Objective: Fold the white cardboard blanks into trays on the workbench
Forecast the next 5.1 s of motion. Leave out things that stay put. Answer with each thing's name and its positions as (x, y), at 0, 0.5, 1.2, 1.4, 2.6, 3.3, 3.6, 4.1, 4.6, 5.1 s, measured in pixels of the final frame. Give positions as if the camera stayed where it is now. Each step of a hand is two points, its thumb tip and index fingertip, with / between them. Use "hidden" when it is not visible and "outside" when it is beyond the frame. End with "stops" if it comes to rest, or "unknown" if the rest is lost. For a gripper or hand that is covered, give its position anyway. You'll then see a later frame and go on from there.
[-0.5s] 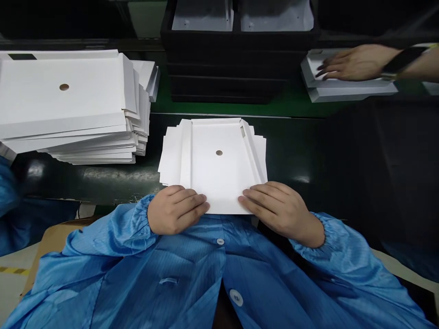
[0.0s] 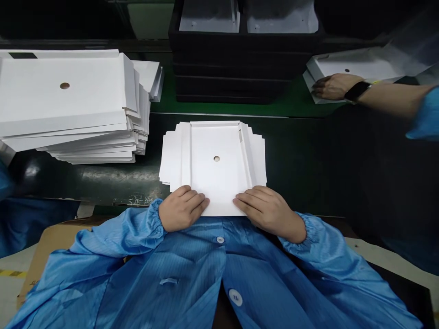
white cardboard tray blank: (217, 166) (216, 159) stops
left hand: (200, 205)/(210, 203) (201, 195)/(206, 195) (208, 192)/(203, 187) (207, 191)/(203, 189) (211, 214)/(212, 192) (209, 203)/(210, 194) (208, 205)/(210, 193) (209, 203)/(212, 190) (208, 206)/(211, 192) (209, 211)/(215, 201)
right hand: (245, 204)/(233, 203) (237, 195)/(230, 192) (227, 192)/(229, 189) (226, 193)/(230, 190) (228, 207)/(227, 195) (227, 204)/(226, 196) (224, 204)/(226, 196) (226, 204)/(227, 196) (224, 201)/(226, 197) (234, 232)/(232, 228)

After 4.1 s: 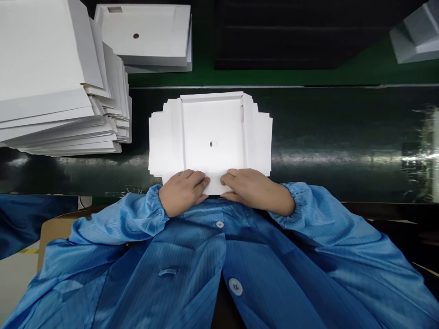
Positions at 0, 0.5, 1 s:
left hand: (206, 194)/(209, 180) (205, 198)/(208, 182) (206, 205)/(212, 194)
right hand: (224, 195)/(225, 186) (222, 193)/(224, 187) (231, 227)/(230, 219)

